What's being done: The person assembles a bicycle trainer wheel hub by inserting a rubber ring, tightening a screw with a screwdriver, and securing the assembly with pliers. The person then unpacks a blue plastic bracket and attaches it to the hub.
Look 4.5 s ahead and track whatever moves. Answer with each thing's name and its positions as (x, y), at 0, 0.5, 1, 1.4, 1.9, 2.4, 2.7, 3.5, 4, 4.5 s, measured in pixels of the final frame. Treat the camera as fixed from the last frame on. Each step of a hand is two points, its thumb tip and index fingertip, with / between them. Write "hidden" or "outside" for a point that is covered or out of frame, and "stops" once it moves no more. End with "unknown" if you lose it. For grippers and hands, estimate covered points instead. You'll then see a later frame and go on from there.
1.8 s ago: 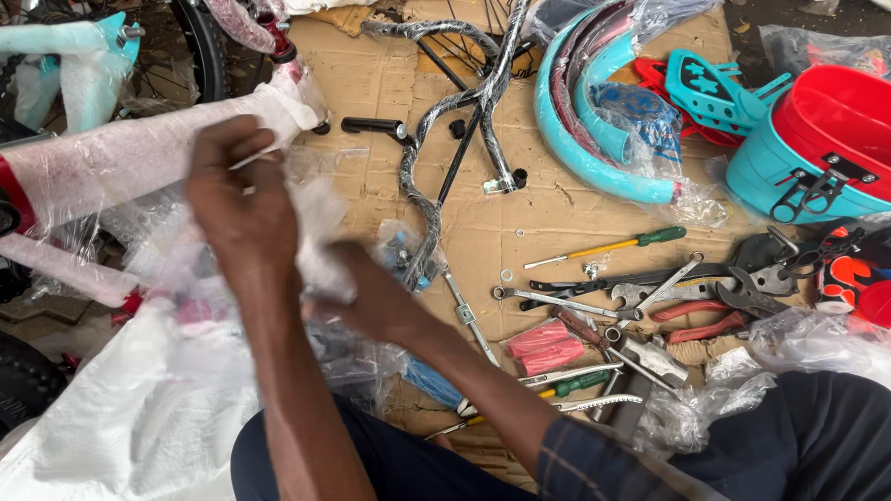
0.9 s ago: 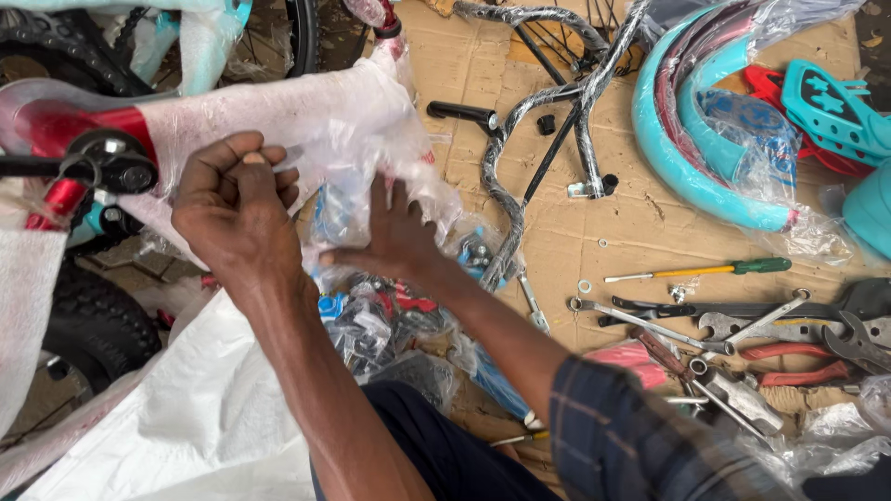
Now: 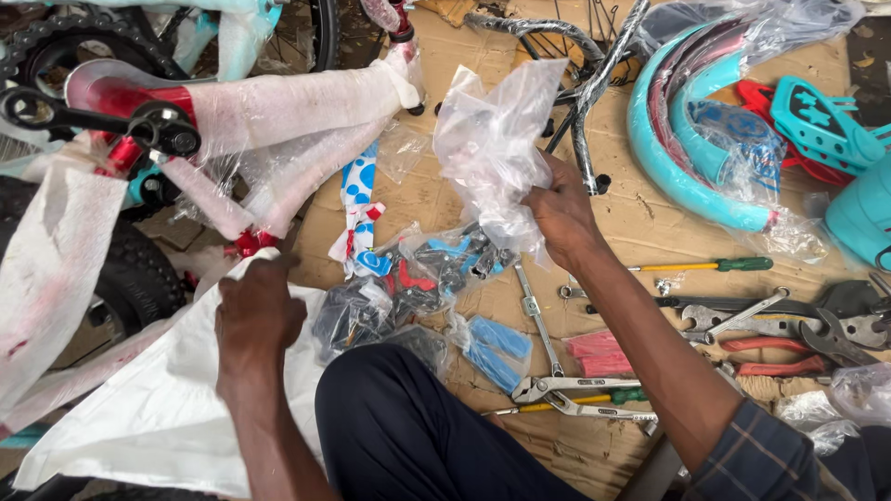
crumpled clear plastic bag: (494, 146) (452, 178) (714, 91) (817, 170) (785, 173) (627, 348) (615, 293) hidden hidden hidden
white plastic carrier bag: (174, 404) (194, 397) (573, 142) (662, 204) (634, 162) (683, 187) (602, 181) (578, 235) (239, 260) (291, 351)
left hand: (296, 304)/(295, 256) (250, 348)/(241, 352) (483, 172)/(486, 160) (613, 306)/(588, 282) (557, 249)/(581, 227) (577, 261)/(581, 213) (616, 291)/(643, 209) (503, 235)/(478, 150) (269, 347)/(254, 325) (326, 333)/(312, 305)
right hand: (507, 201)/(498, 162) (477, 218)/(471, 182) (681, 164)/(698, 134) (786, 206)/(824, 176) (807, 220)/(797, 192) (654, 308)/(642, 279) (624, 297)/(613, 266) (530, 239)/(509, 186) (561, 223)/(545, 212) (499, 381)/(492, 334)

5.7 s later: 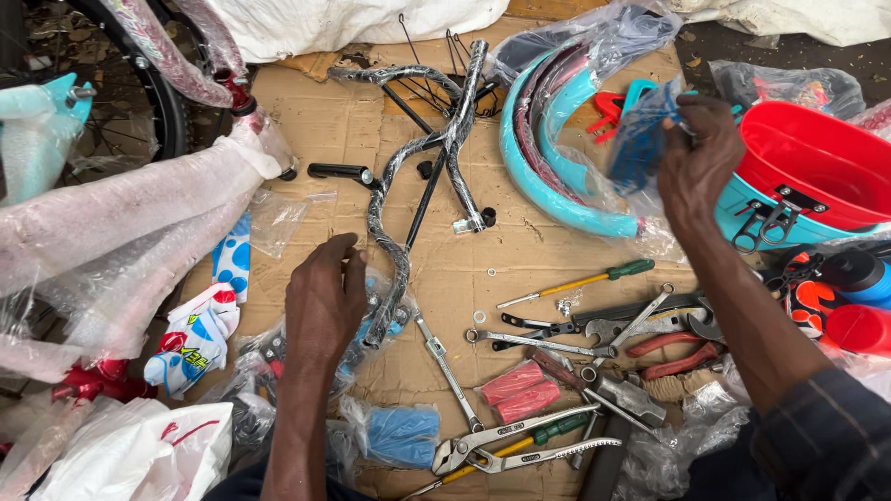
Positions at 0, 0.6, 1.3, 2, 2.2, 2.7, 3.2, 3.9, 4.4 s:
clear bag with blue print: (643, 136) (450, 399) (281, 316) (374, 319) (401, 308) (383, 313) (372, 337) (389, 334) (384, 337)
left hand: (364, 256)/(355, 239) (458, 327)/(433, 342) (230, 240)/(254, 271) (394, 261)/(366, 280) (408, 271)/(399, 268) (401, 265)/(401, 266) (416, 266)/(403, 278) (393, 276)/(382, 294) (426, 301)/(407, 328)
right hand: (669, 131)/(675, 119) (471, 275)/(462, 262) (434, 342)/(419, 326) (550, 323)/(550, 300) (551, 297)/(559, 280) (415, 290)/(415, 267) (427, 273)/(427, 264) (437, 247)/(431, 239) (442, 244)/(437, 240)

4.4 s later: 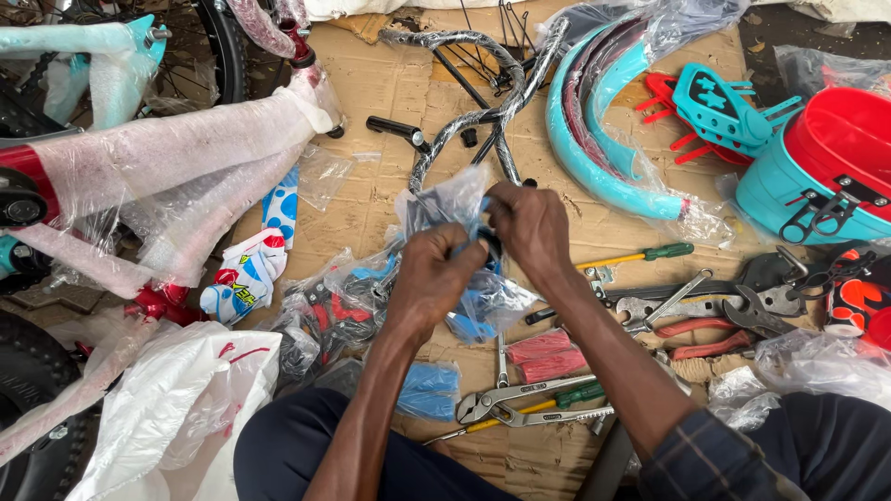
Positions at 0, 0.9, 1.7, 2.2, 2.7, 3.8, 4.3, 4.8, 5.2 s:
clear bag with blue print: (466, 257) (483, 235) (503, 257) (505, 254) (512, 253) (504, 229) (566, 215) (553, 277) (553, 279)
left hand: (483, 252)/(464, 274) (409, 215)/(399, 188) (459, 210)/(425, 176) (471, 223)/(445, 202) (466, 200)/(471, 206) (477, 209)/(483, 195) (512, 231)/(506, 214) (503, 262)/(507, 250) (494, 262)/(485, 257)
right hand: (497, 204)/(492, 200) (518, 296)/(505, 274) (555, 272)/(555, 261) (568, 259)/(566, 255) (600, 239)/(602, 236) (511, 232)/(520, 222) (577, 181)/(589, 183) (540, 230)/(543, 208) (528, 238)/(537, 195)

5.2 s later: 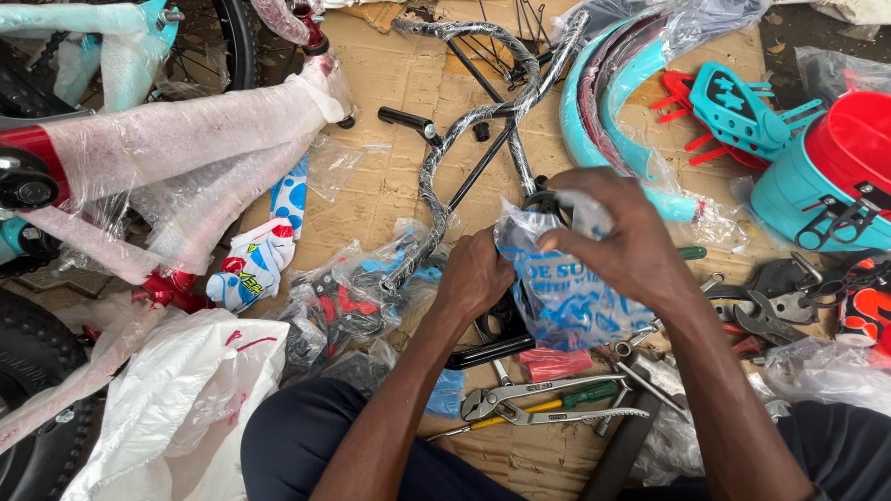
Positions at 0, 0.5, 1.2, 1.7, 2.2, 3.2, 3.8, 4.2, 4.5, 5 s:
clear bag with blue print: (568, 278) (616, 259) (676, 160) (548, 133) (139, 425) stops
black bent metal support arm: hidden (501, 267) (438, 236) (425, 222) (412, 208) (448, 192) (453, 203) (449, 220) (448, 191) (448, 191)
blue three-pronged plastic cap: hidden (563, 280) (465, 315) stops
small packet of metal fittings: hidden hidden (508, 238) hidden hidden (505, 246) (621, 264) (622, 267) (624, 269) (626, 275)
small clear nut packet: hidden hidden hidden hidden hidden hidden (550, 251) (554, 250) (544, 252) (510, 228)
left hand: (507, 258)/(497, 253) (487, 220)/(491, 245) (429, 194)/(437, 223) (450, 221)/(444, 227) (378, 192)/(392, 201) (445, 208)/(438, 209) (469, 232)/(455, 211) (449, 215)/(437, 210) (508, 226)/(498, 212) (509, 226)/(511, 227)
right hand: (547, 236)/(558, 191) (654, 184)/(656, 184) (672, 243)/(674, 222) (529, 205)/(528, 199) (524, 225)/(520, 216) (506, 252)/(508, 238) (618, 266)/(620, 258) (588, 253)/(577, 238) (555, 240)/(553, 235) (530, 237)/(532, 230)

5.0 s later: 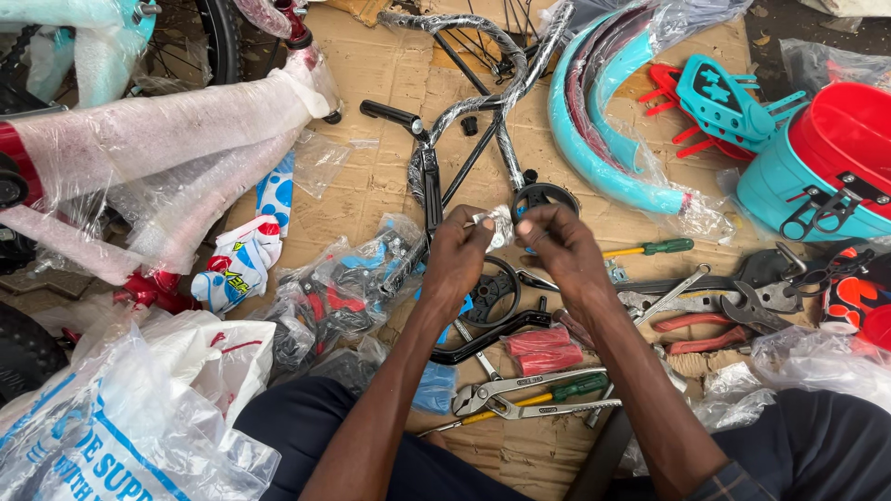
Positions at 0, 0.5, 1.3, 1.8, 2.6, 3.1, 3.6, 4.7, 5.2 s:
small clear nut packet: (497, 225) (504, 228) (510, 245) (508, 243) (500, 228) (500, 237) (504, 233) (515, 237) (500, 228)
left hand: (495, 224)/(497, 224) (500, 227)/(499, 232) (503, 238)/(506, 240) (500, 239)/(505, 238) (500, 229)/(501, 232) (500, 234)/(502, 237) (505, 232)/(510, 233) (491, 237)/(490, 235) (479, 227)/(487, 223)
right hand: (516, 234)/(518, 227) (511, 239)/(508, 235) (516, 248)/(514, 250) (517, 245)/(516, 249) (517, 231)/(513, 224) (510, 229)/(504, 233) (516, 225)/(513, 226) (510, 244)/(505, 232) (510, 243)/(507, 233)

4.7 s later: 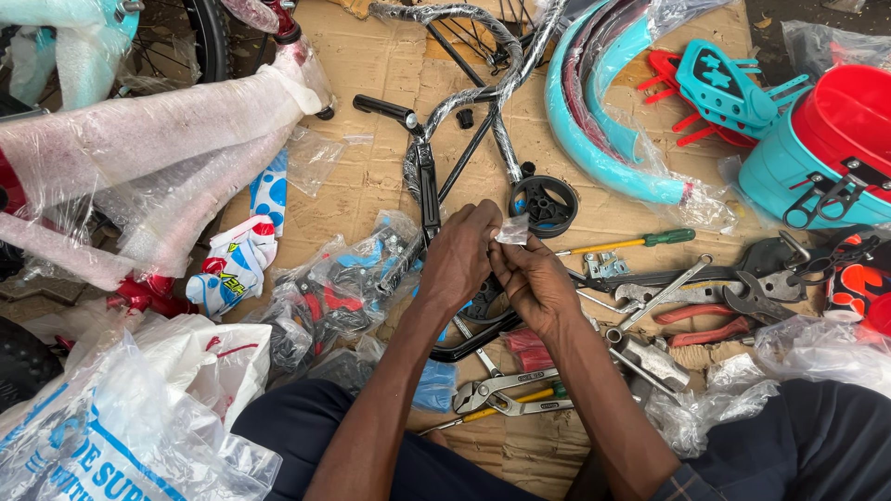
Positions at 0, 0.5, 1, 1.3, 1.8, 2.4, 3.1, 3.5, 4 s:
black bent metal support arm: (482, 338) (482, 338) (482, 338) (482, 338) (479, 331) (438, 276) (480, 234) (471, 225) (498, 240)
black training wheel: (484, 296) (484, 296) (484, 296) (484, 296) (481, 278) (537, 216) (515, 213) (506, 214) (532, 235)
small clear nut packet: (512, 231) (498, 222) (382, 181) hidden hidden hidden hidden hidden hidden
small steel nut: hidden (514, 260) (492, 247) (481, 240) (481, 240) (481, 240) hidden hidden hidden
left hand: (487, 232)/(487, 230) (475, 222)/(483, 218) (370, 199)/(367, 190) (413, 189)/(409, 188) (519, 310)/(516, 309) (461, 218)/(472, 224) (485, 243)/(482, 222) (479, 238)/(486, 233) (493, 261)/(495, 265)
right hand: (507, 239)/(502, 226) (507, 238)/(504, 228) (490, 233)/(479, 224) (521, 236)/(516, 223) (507, 267)/(511, 257) (543, 236)/(538, 218) (514, 246)/(524, 215) (507, 263)/(532, 195) (536, 292)/(543, 192)

